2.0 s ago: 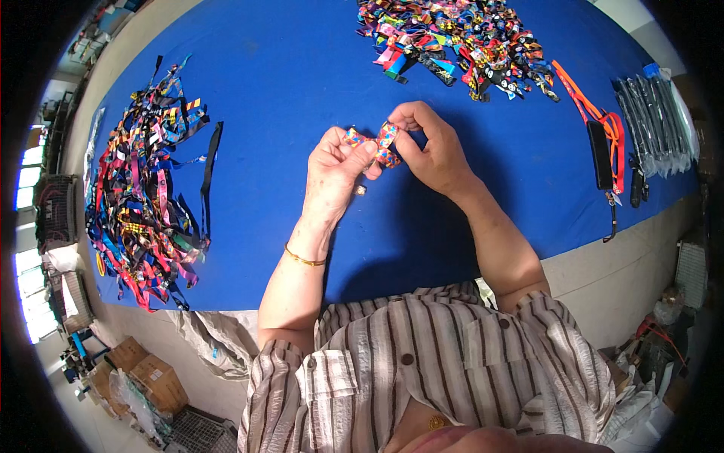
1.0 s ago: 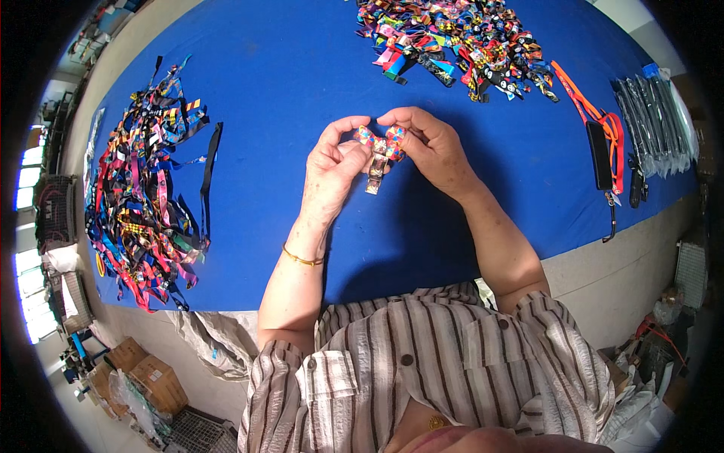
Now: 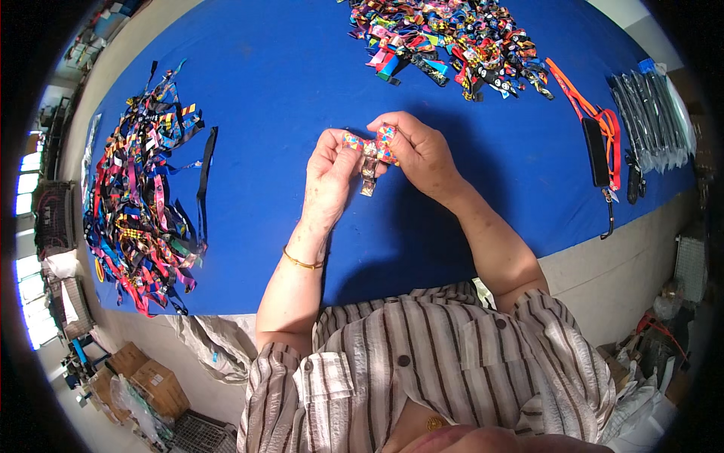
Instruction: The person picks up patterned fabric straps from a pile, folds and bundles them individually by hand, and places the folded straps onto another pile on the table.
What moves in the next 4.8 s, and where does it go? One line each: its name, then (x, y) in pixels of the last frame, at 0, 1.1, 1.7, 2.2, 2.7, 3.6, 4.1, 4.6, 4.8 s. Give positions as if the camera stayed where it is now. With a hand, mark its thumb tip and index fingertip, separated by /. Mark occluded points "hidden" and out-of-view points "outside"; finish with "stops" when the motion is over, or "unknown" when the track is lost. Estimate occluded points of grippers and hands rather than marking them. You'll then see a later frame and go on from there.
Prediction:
multicolored patterned strap bundle: (371, 149) (371, 144) (372, 147) (369, 144) (366, 140) (376, 139) (369, 144) (380, 160) (380, 164)
left hand: (354, 142)/(360, 140) (348, 140)/(358, 132) (349, 139)/(359, 136) (344, 140)/(365, 138) (360, 140)/(363, 135) (361, 146)/(361, 135) (356, 146)/(363, 149) (377, 159)/(381, 155) (381, 160)/(380, 159)
right hand: (390, 131)/(377, 125) (378, 150)/(368, 136) (393, 128)/(372, 122) (391, 128)/(374, 134) (386, 134)/(377, 137) (385, 134)/(385, 137) (416, 108)/(403, 110) (382, 148)/(386, 151) (383, 152)/(389, 155)

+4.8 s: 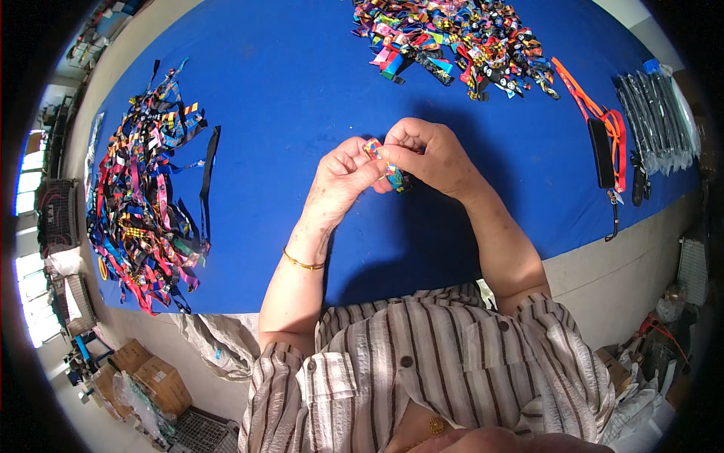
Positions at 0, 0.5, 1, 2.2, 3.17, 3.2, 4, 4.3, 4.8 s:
multicolored patterned strap bundle: (385, 163) (387, 161) (375, 147) (380, 154) stops
left hand: (385, 159)/(385, 158) (392, 167)/(392, 161) (370, 150)/(369, 144) (345, 149)/(341, 140) (378, 184)/(382, 153) (378, 184)/(381, 153) (380, 188)/(379, 153) stops
right hand: (387, 151)/(393, 154) (388, 145)/(392, 151) (390, 132)/(390, 132) (388, 143)/(409, 148) (399, 169)/(417, 151) (399, 172)/(417, 153) (404, 141)/(404, 141) (377, 140)/(368, 140) (399, 145)/(394, 132)

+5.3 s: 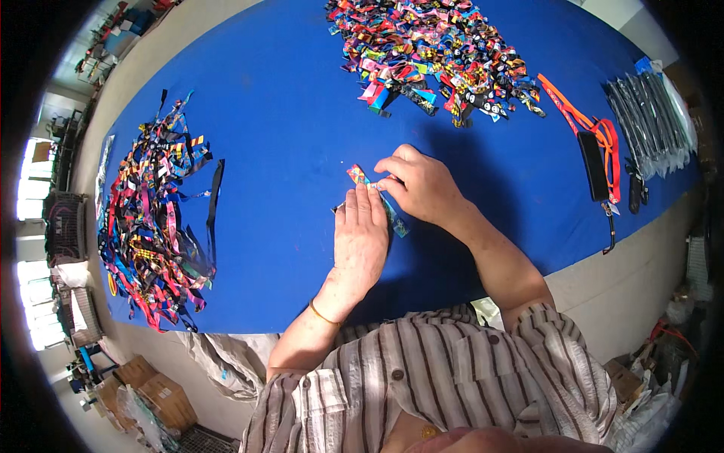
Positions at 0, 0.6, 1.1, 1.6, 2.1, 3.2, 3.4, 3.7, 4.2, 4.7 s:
multicolored patterned strap bundle: (371, 186) (368, 189) (387, 157) (412, 104) (401, 93) (396, 100) (393, 102) (391, 105) stops
left hand: (373, 222)/(369, 188) (367, 224)/(365, 190) (341, 211)/(338, 192) (345, 211)/(342, 192) (346, 212)/(343, 193) (345, 213)/(342, 195) (344, 212)/(342, 194) (344, 213)/(343, 194) (344, 213)/(342, 195) (355, 209)/(352, 191)
right hand: (388, 180)/(384, 169) (381, 184)/(386, 182) (405, 148)/(407, 147) (430, 99)/(431, 95) (419, 88)/(421, 87) (399, 109)/(405, 97) (391, 117)/(403, 109) (384, 127)/(398, 115) (382, 129)/(395, 113) (370, 147)/(380, 140)

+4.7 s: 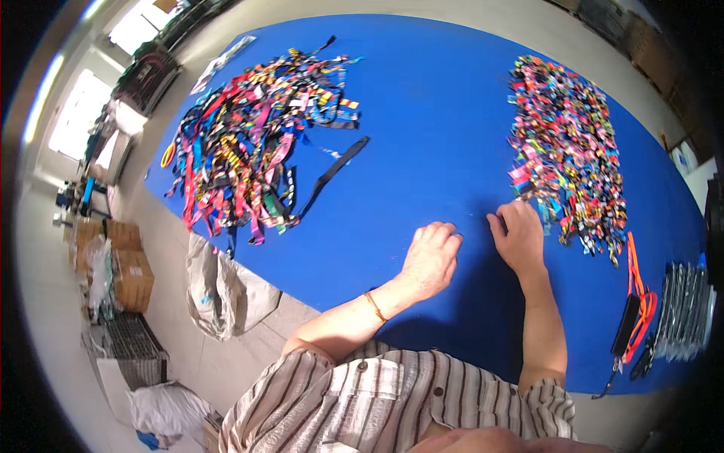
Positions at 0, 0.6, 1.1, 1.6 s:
left hand: (452, 254)/(461, 238) (455, 253)/(464, 235) (455, 252)/(462, 236) (291, 174)/(288, 171)

